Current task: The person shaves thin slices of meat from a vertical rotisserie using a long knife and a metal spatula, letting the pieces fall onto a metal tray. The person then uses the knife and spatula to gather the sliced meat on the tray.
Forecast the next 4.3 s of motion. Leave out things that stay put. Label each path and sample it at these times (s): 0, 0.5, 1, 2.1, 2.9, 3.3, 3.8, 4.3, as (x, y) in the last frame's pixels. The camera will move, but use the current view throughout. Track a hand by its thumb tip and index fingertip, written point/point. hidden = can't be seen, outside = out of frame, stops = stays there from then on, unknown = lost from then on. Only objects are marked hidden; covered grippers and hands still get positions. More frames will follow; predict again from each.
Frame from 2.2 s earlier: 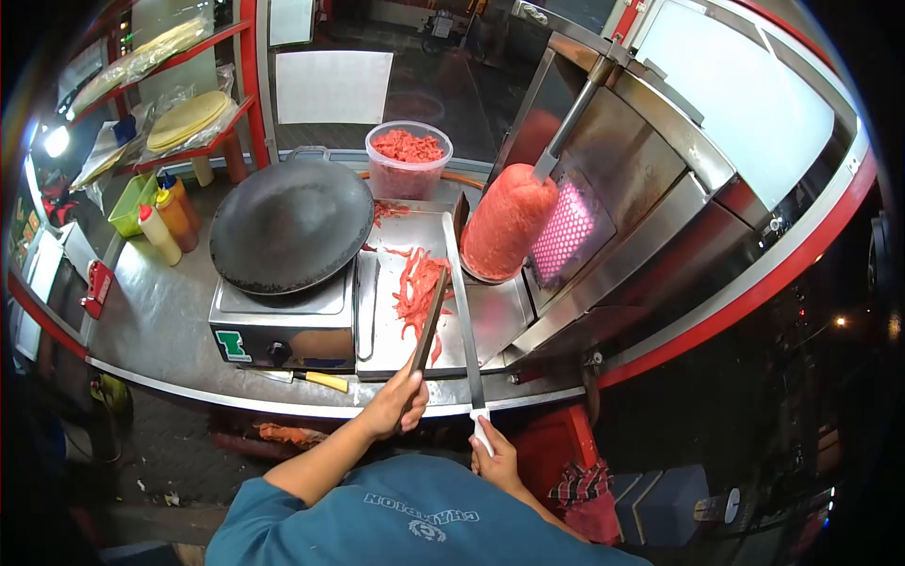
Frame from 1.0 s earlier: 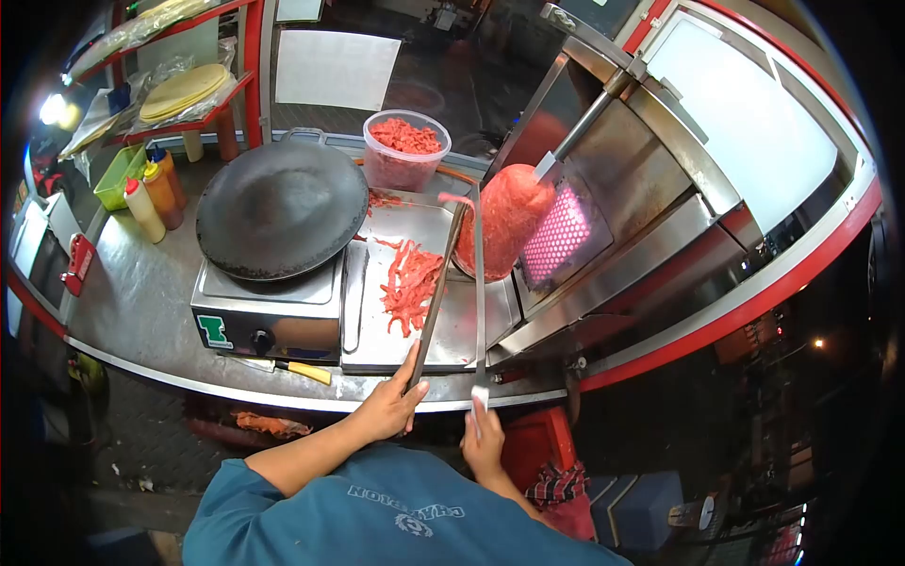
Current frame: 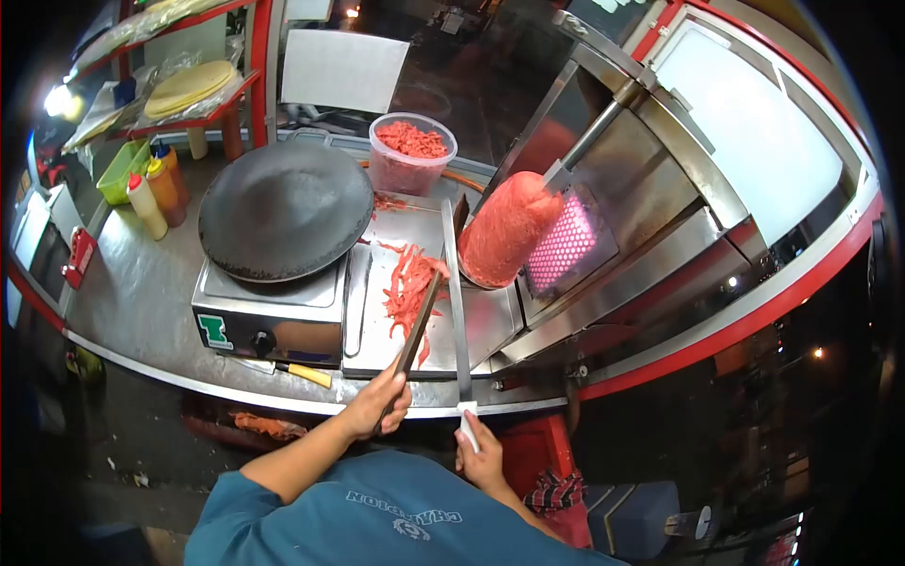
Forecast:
long knife with white handle: (458, 323) (497, 271) (483, 274) (497, 311) (481, 296) (474, 292) (456, 314) (501, 313)
long dark metal spatula (tongs): (416, 340) (432, 317) (441, 306) (427, 315) (440, 306) (439, 318) (422, 330) (431, 313)
left hand: (404, 376)/(411, 351) (406, 421)/(399, 375) (427, 399)/(414, 351) (401, 417)/(393, 373) (425, 394)/(415, 348) (436, 375)/(425, 336) (406, 355)/(422, 364) (403, 417)/(398, 374)
right hand: (459, 434)/(462, 410) (476, 397)/(483, 376) (472, 392)/(477, 369) (468, 423)/(476, 403) (470, 416)/(476, 396) (468, 408)/(473, 384) (448, 429)/(453, 401) (468, 425)/(477, 405)

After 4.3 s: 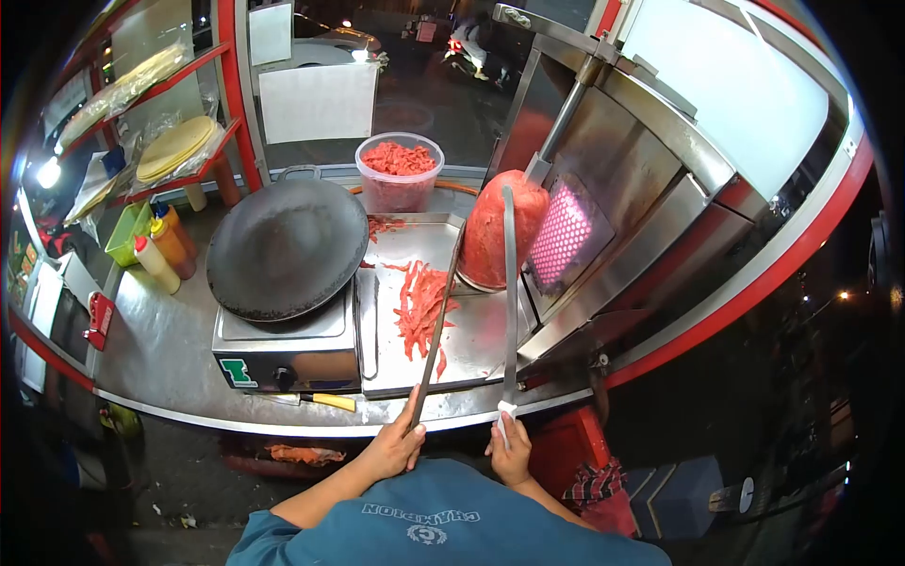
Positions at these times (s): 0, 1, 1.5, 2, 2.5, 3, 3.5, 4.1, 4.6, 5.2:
long knife with white handle: (511, 314) (491, 270) (483, 270) (474, 285) (501, 263) (497, 306) (491, 327) (474, 294) (495, 258) (490, 300)
left hand: (426, 430)/(417, 389) (426, 427)/(416, 384) (440, 408)/(425, 366) (443, 365)/(451, 344) (416, 433)/(410, 393) (432, 421)/(420, 379) (445, 404)/(428, 362) (448, 358)/(448, 336) (427, 420)/(416, 382) (432, 419)/(418, 377)
right hand: (494, 429)/(499, 409) (490, 400)/(494, 378) (494, 393)/(495, 370) (487, 393)/(487, 362) (489, 397)/(494, 374) (493, 427)/(497, 407) (497, 443)/(499, 425) (492, 406)/(493, 379) (490, 386)/(497, 362) (496, 423)/(499, 403)

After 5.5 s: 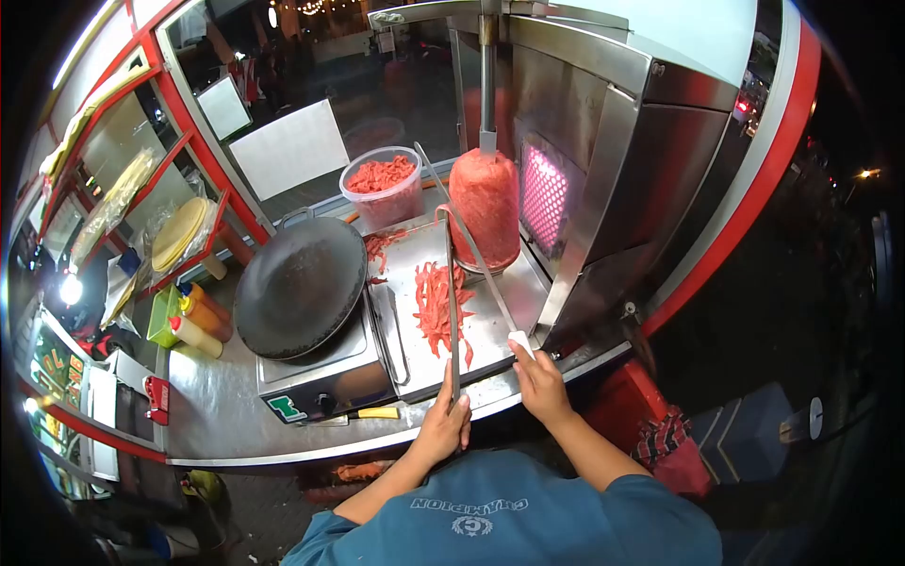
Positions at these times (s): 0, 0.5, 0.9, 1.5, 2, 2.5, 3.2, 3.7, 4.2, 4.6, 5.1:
long knife with white handle: (475, 253) (483, 286) (471, 280) (506, 282) (494, 280) (482, 278) (478, 302) (505, 282) (494, 286) (498, 305) (483, 294)
long dark metal spatula (tongs): (454, 314) (456, 316) (451, 327) (447, 326) (452, 311) (455, 312) (447, 336) (446, 321) (451, 312) (454, 309) (454, 329)
left hand: (468, 398)/(446, 363) (467, 363)/(450, 332) (439, 336)/(456, 370) (454, 424)/(439, 387) (466, 404)/(446, 367) (468, 380)/(449, 345) (434, 352)/(447, 387) (453, 419)/(441, 384) (462, 403)/(446, 366) (469, 384)/(448, 350) (455, 349)/(469, 355)
right hand: (519, 369)/(512, 344) (532, 398)/(525, 374) (499, 377)/(495, 340) (534, 396)/(533, 376) (532, 396)/(528, 376) (528, 389)/(521, 367) (517, 409)/(511, 379) (539, 406)/(536, 388) (533, 402)/(528, 383) (539, 418)/(534, 396) (532, 403)/(523, 376)

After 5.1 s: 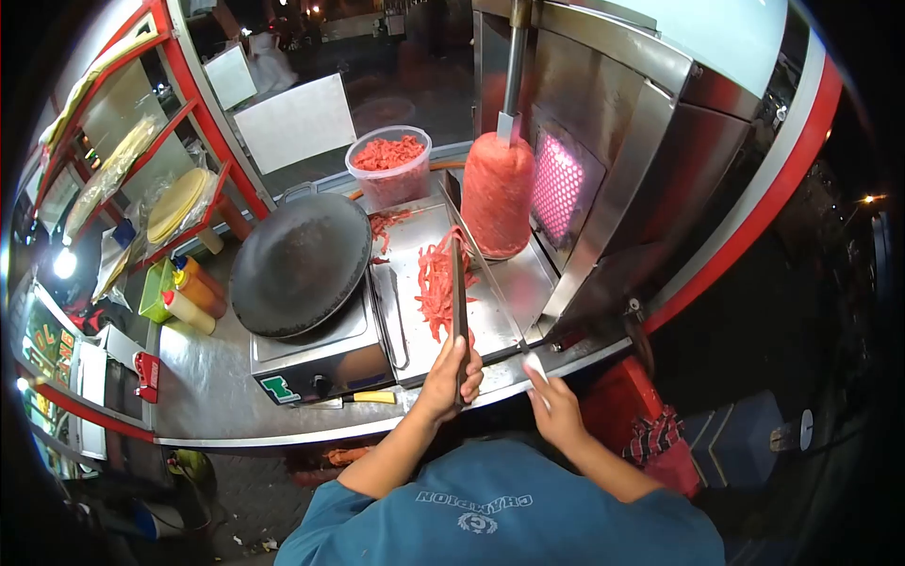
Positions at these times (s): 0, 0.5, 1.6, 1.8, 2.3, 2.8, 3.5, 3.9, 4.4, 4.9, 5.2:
long knife with white handle: (489, 280) (487, 240) (504, 285) (488, 256) (475, 262) (490, 221) (499, 267) (505, 298) (486, 282) (487, 229) (509, 267)
left hand: (460, 335)/(474, 342) (452, 402)/(444, 368) (473, 376)/(452, 338) (477, 374)/(454, 336) (453, 335)/(470, 336) (457, 408)/(446, 371) (468, 395)/(449, 356) (472, 374)/(453, 338) (455, 338)/(475, 343) (450, 406)/(445, 371) (461, 409)/(446, 371)
right hand: (533, 394)/(526, 366) (517, 361)/(516, 335) (536, 405)/(533, 385) (525, 375)/(519, 350) (511, 367)/(507, 333) (518, 352)/(517, 327) (528, 386)/(527, 365) (536, 408)/(534, 388) (526, 393)/(520, 364) (513, 359)/(512, 334) (532, 392)/(530, 373)

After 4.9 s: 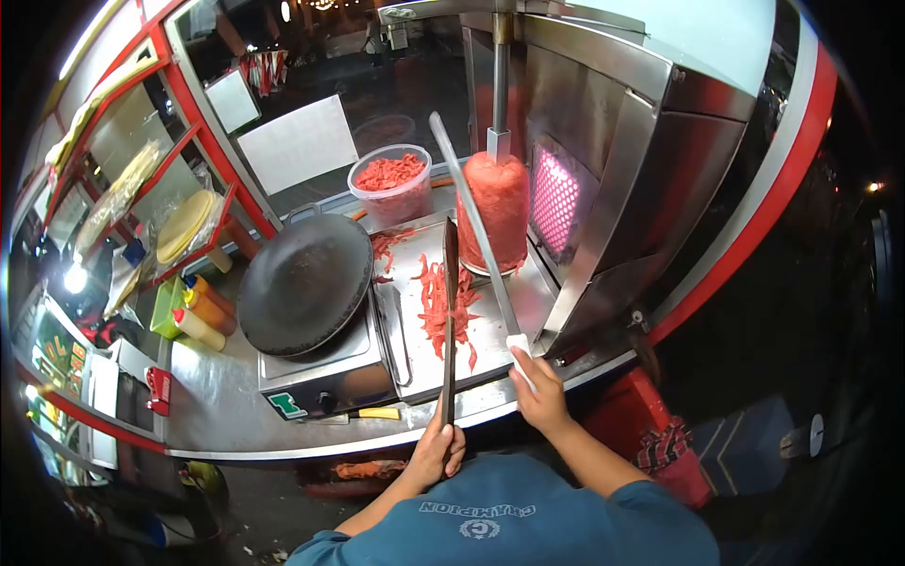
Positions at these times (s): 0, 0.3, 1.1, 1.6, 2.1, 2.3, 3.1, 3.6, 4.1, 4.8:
long knife with white handle: (485, 248) (510, 284) (511, 318) (496, 306) (486, 297) (501, 242) (488, 252) (491, 273) (487, 307) (503, 237)
left hand: (450, 423)/(446, 388) (462, 425)/(448, 388) (473, 393)/(452, 356) (461, 360)/(464, 339) (444, 402)/(447, 373) (454, 427)/(445, 390) (471, 400)/(452, 360) (473, 380)/(451, 343) (455, 357)/(464, 334) (467, 424)/(449, 383)
right hand: (513, 375)/(512, 351) (535, 407)/(532, 389) (537, 431)/(536, 411) (539, 432)/(534, 407) (522, 414)/(517, 389) (522, 371)/(519, 348) (520, 366)/(514, 346) (527, 389)/(522, 366) (518, 421)/(513, 387) (528, 364)/(527, 340)

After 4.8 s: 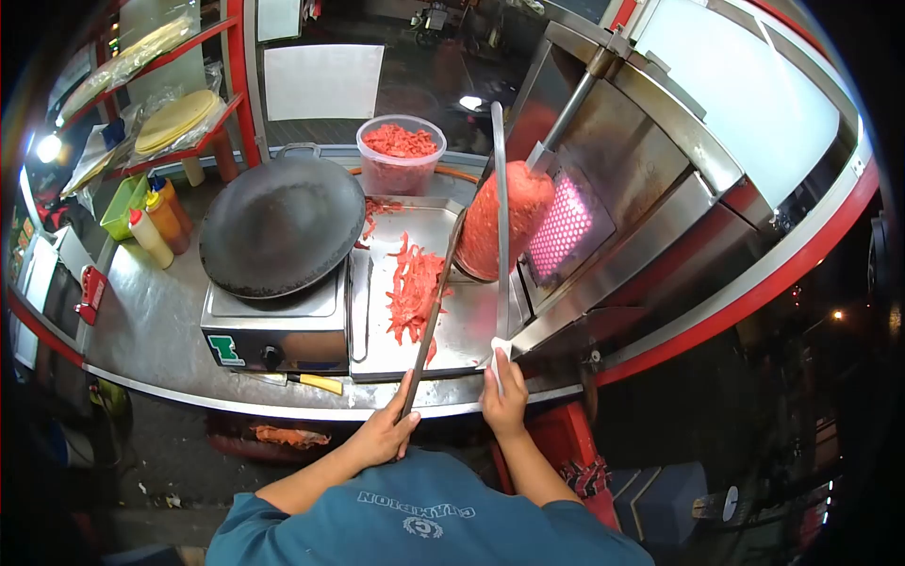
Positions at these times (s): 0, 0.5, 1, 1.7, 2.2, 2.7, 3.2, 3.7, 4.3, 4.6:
long knife with white handle: (503, 245) (490, 258) (482, 295) (467, 300) (431, 321) (411, 322) (444, 324) (455, 308) (460, 308) (447, 311)
long dark metal spatula (tongs): (434, 314) (442, 299) (441, 300) (430, 314) (366, 344) (369, 318) (352, 300) (372, 315) (400, 322) (382, 317)
left hand: (419, 417)/(408, 372) (434, 393)/(420, 348) (438, 374)/(422, 332) (418, 329)/(432, 350) (325, 401)/(345, 386) (331, 389)/(330, 343) (303, 380)/(302, 331) (344, 382)/(341, 347) (358, 391)/(359, 346) (334, 406)/(329, 351)
right hand: (490, 372)/(497, 349) (486, 381)/(492, 358) (486, 409)/(491, 386) (477, 411)/(479, 383) (439, 441)/(443, 414) (413, 446)/(418, 414) (450, 420)/(456, 389) (468, 413)/(473, 381) (469, 416)/(473, 385) (466, 428)/(464, 397)

